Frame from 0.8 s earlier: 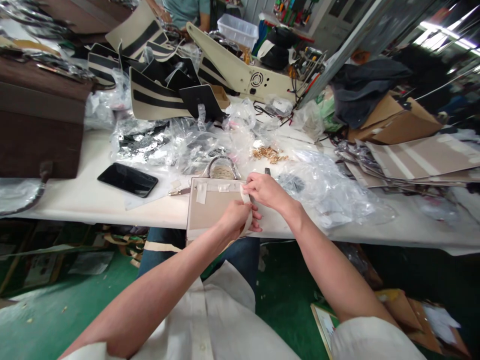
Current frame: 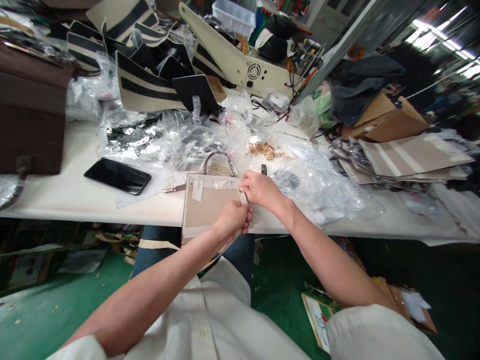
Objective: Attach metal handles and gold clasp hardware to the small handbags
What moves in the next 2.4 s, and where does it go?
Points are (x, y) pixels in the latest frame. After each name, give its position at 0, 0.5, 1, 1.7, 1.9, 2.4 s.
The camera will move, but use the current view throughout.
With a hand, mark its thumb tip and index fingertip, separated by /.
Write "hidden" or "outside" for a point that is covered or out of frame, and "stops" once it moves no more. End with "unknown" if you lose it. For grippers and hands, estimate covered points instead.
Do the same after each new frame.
long beige tape strip: (204, 265) (210, 268) (154, 267) (139, 254) (129, 258) (126, 258)
left hand: (252, 207)/(251, 212) (275, 231)/(269, 243) (192, 192)/(191, 201) (172, 187)/(160, 202) (156, 190)/(146, 203) (147, 197)/(137, 211)
right hand: (242, 187)/(244, 195) (242, 186)/(242, 194) (236, 181)/(241, 179) (244, 178)/(244, 179) (233, 180)/(228, 177) (236, 199)/(244, 184)

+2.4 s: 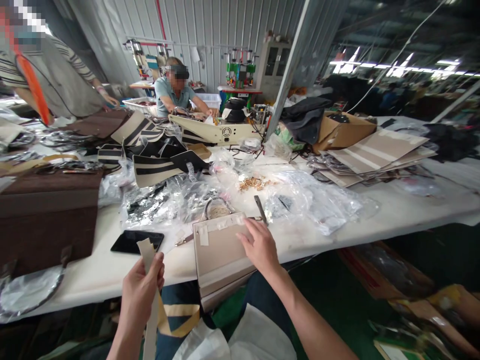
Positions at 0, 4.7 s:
right hand: (239, 235)/(241, 220) (229, 241)/(222, 233)

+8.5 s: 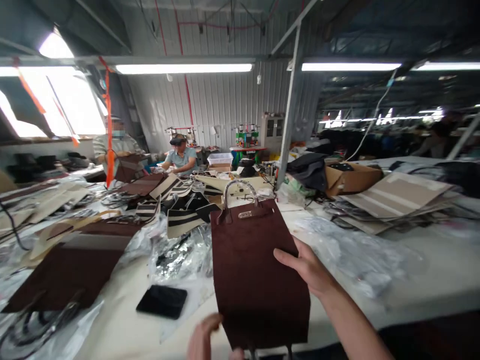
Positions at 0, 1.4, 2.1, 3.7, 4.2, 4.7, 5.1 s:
dark brown handbag panel with metal handles: (257, 272) (254, 321) (252, 321) hidden hidden (248, 293) (256, 323)
left hand: (226, 323)/(214, 295) (229, 286)/(224, 289) (230, 284)/(216, 268) unknown
right hand: (276, 249)/(270, 230) (267, 297)/(274, 273) (267, 300)/(274, 275) unknown

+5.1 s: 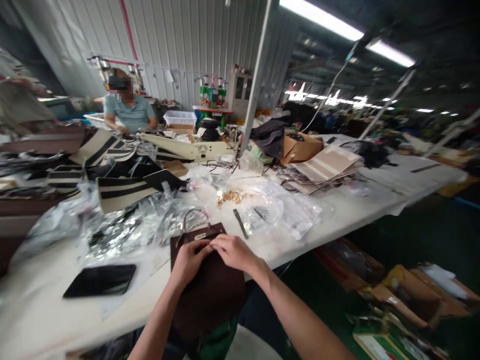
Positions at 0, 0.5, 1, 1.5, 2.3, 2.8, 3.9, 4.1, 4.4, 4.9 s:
gold twist clasp: (209, 244) (212, 250) (213, 249) (215, 253) (214, 251) (215, 251) (215, 249) (209, 246) (213, 241) (215, 237)
left hand: (210, 248)/(213, 246) (211, 253)/(215, 251) (215, 252)/(216, 249) (214, 254)/(218, 255) (214, 254)/(216, 253) (214, 254)/(217, 251) (209, 248)/(206, 237) (191, 243)/(180, 232) (189, 245)/(174, 235) (195, 243)/(191, 234)
right hand: (215, 246)/(208, 250) (217, 247)/(214, 252) (217, 247)/(215, 250) (217, 252)/(216, 257) (215, 255)/(215, 250) (214, 253)/(214, 251) (217, 249)/(216, 246) (211, 252)/(206, 248) (213, 243)/(212, 241) (216, 239)/(215, 235)

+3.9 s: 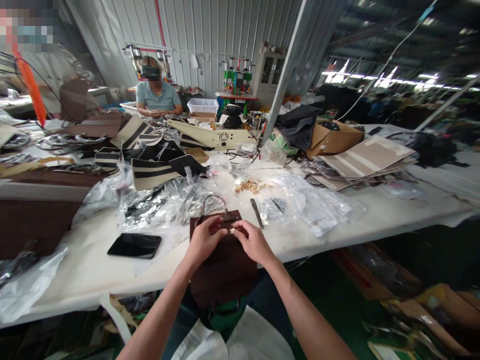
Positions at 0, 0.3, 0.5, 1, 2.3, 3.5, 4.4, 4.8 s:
gold twist clasp: (232, 231) (226, 228) (230, 224) (233, 220) (230, 224) (226, 227) (225, 229) (223, 230)
left hand: (226, 229)/(224, 219) (209, 223)/(200, 212) (207, 225)/(194, 214) (214, 223)/(210, 215) (215, 234)/(216, 225) stops
right hand: (234, 231)/(232, 229) (228, 233)/(223, 230) (230, 225)/(229, 224) (233, 222)/(232, 219) (231, 226)/(225, 219) (227, 226)/(223, 228) (225, 228)/(227, 236) (226, 231)/(223, 237)

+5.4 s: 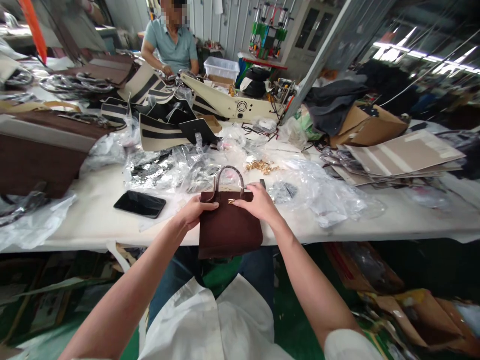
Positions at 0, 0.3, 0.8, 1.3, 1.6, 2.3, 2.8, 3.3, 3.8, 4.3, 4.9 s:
dark brown handbag panel with metal handles: (229, 225) (230, 226) (226, 228) (226, 229) (225, 231) (222, 230) (222, 231) (221, 230) (226, 232) (227, 229) (224, 228)
left hand: (221, 207)/(221, 198) (226, 205)/(224, 198) (218, 198)/(213, 196) (214, 201)/(210, 195) (215, 200)/(209, 195) (215, 201)/(208, 193) (213, 201)/(206, 201) (204, 197)/(197, 196) (205, 203)/(205, 203) stops
right hand: (235, 202)/(243, 188) (233, 204)/(241, 194) (226, 203)/(233, 194) (225, 205)/(234, 194) (226, 205)/(234, 193) (234, 207)/(224, 203) (231, 207)/(227, 197) (232, 207)/(228, 198) (233, 206)/(229, 204) (263, 175)/(265, 175) (271, 162)/(268, 158)

